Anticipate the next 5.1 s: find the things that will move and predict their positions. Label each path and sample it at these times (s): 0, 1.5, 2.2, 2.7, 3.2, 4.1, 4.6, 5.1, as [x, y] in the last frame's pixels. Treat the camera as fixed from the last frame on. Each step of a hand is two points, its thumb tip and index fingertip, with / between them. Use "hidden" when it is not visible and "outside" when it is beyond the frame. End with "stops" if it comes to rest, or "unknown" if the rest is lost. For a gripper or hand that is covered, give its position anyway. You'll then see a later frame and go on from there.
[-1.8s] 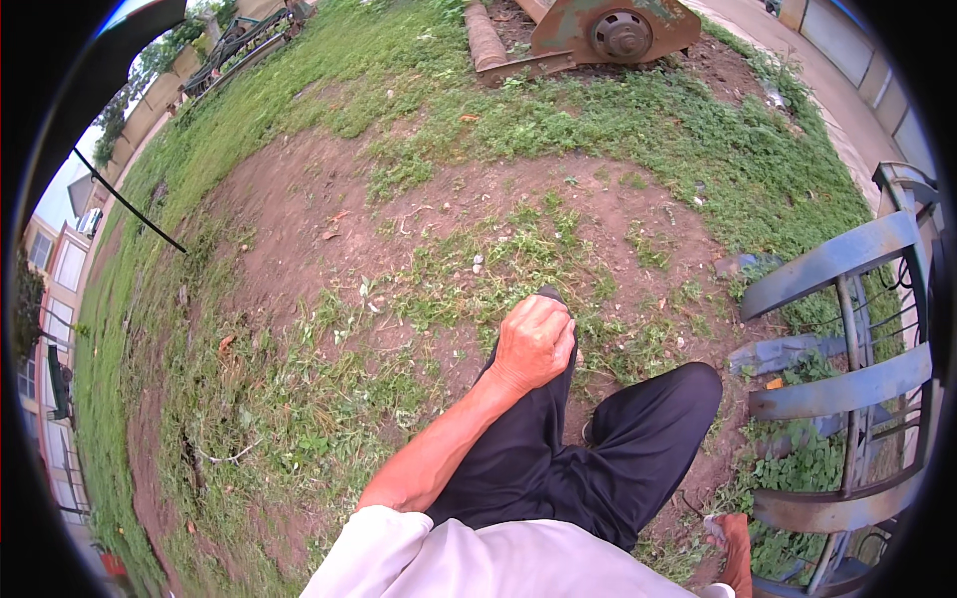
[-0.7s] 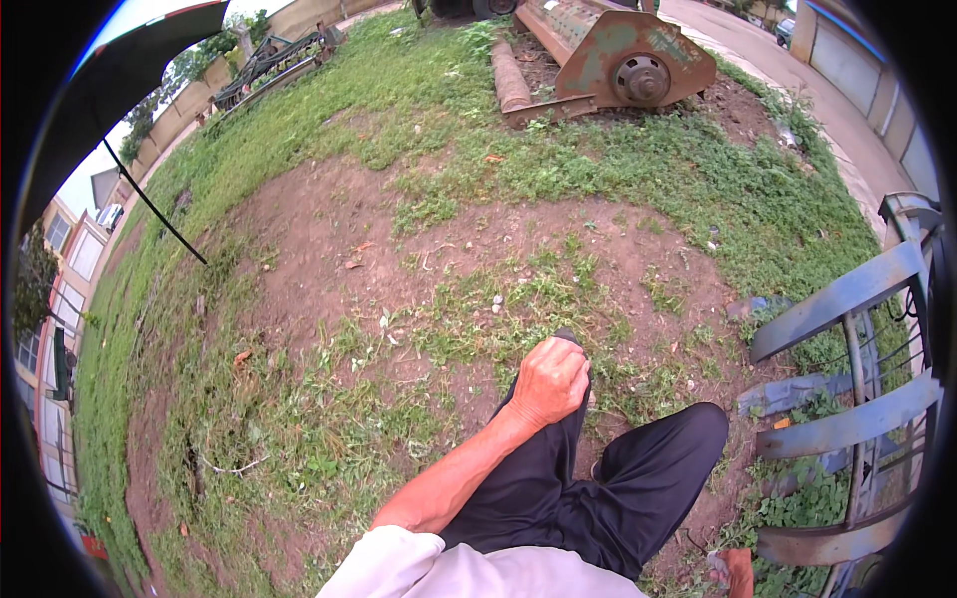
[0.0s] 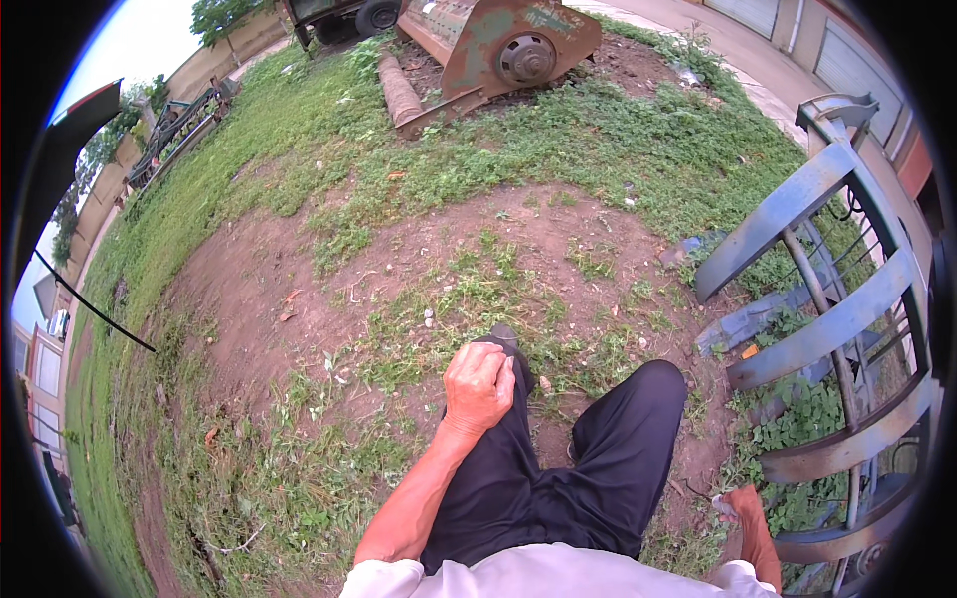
small sickle with white-wrapped handle: [716, 502] [713, 504] [711, 507] [713, 507] [710, 511] [659, 534] [643, 541] [651, 528]
right hand: [723, 498]/[724, 503] [717, 502]/[720, 510] [716, 505]/[718, 514] [718, 505]/[720, 514] [713, 511]/[715, 519] [651, 538]/[646, 545] [628, 548]/[629, 550] [643, 545]/[647, 546]

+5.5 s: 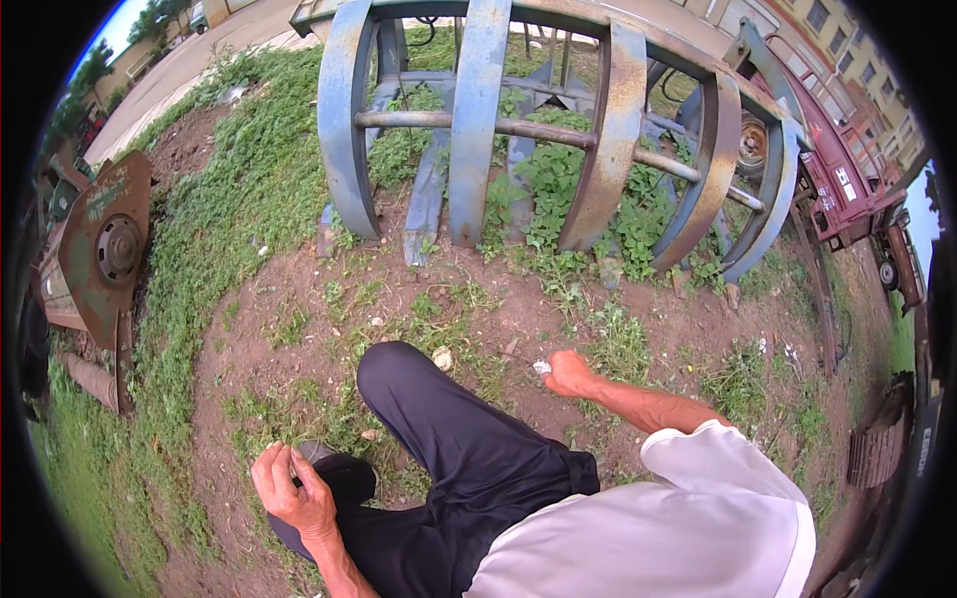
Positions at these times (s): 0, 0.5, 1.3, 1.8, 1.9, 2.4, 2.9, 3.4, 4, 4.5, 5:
small sickle with white-wrapped handle: [538, 366] [526, 362] [525, 336] [532, 322] [533, 318] [524, 311] [530, 310] [530, 311] [529, 314] [528, 313] [538, 312]
left hand: [290, 454]/[286, 450] [303, 374]/[300, 371] [335, 377]/[325, 378] [341, 380]/[338, 380] [342, 383]/[341, 381] [344, 394]/[345, 391] stops
right hand: [547, 378]/[554, 372] [534, 370]/[542, 367] [526, 335]/[541, 325] [535, 317]/[541, 313] [536, 314]/[542, 309] [526, 299]/[530, 300] [527, 299]/[531, 301] [529, 304]/[534, 302] [529, 304]/[535, 304] [528, 304]/[535, 303] [540, 302]/[544, 304]

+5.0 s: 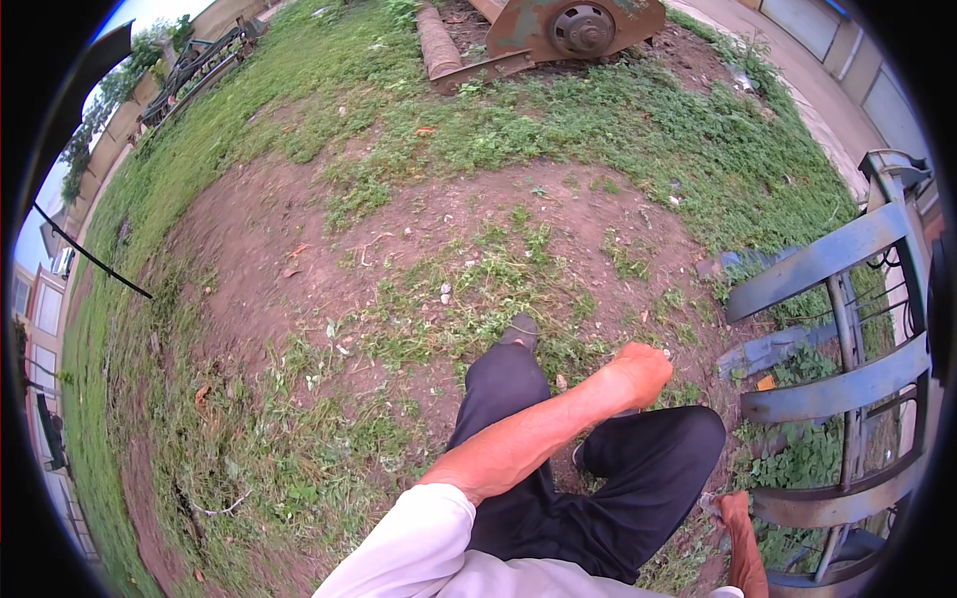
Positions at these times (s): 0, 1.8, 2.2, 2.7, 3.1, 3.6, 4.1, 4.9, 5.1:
small sickle with white-wrapped handle: [707, 501] [699, 503] [683, 500] [685, 504] stops
left hand: [649, 388]/[647, 383] [643, 392]/[637, 386] [634, 393]/[627, 379] [637, 396]/[631, 379] [636, 398]/[632, 381] stops
right hand: [717, 500]/[714, 503] [704, 508]/[706, 510] [690, 505]/[697, 515] [689, 511]/[690, 524] [688, 514]/[690, 524] [689, 515]/[690, 528] stops

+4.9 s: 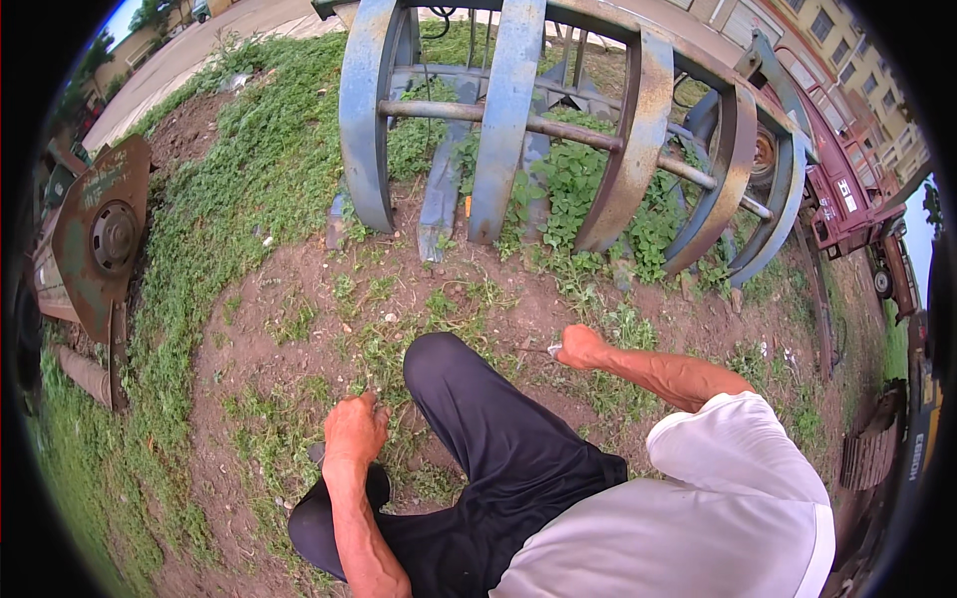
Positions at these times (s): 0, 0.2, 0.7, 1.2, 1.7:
small sickle with white-wrapped handle: [550, 350] [549, 349] [562, 347] [568, 348] [574, 339]

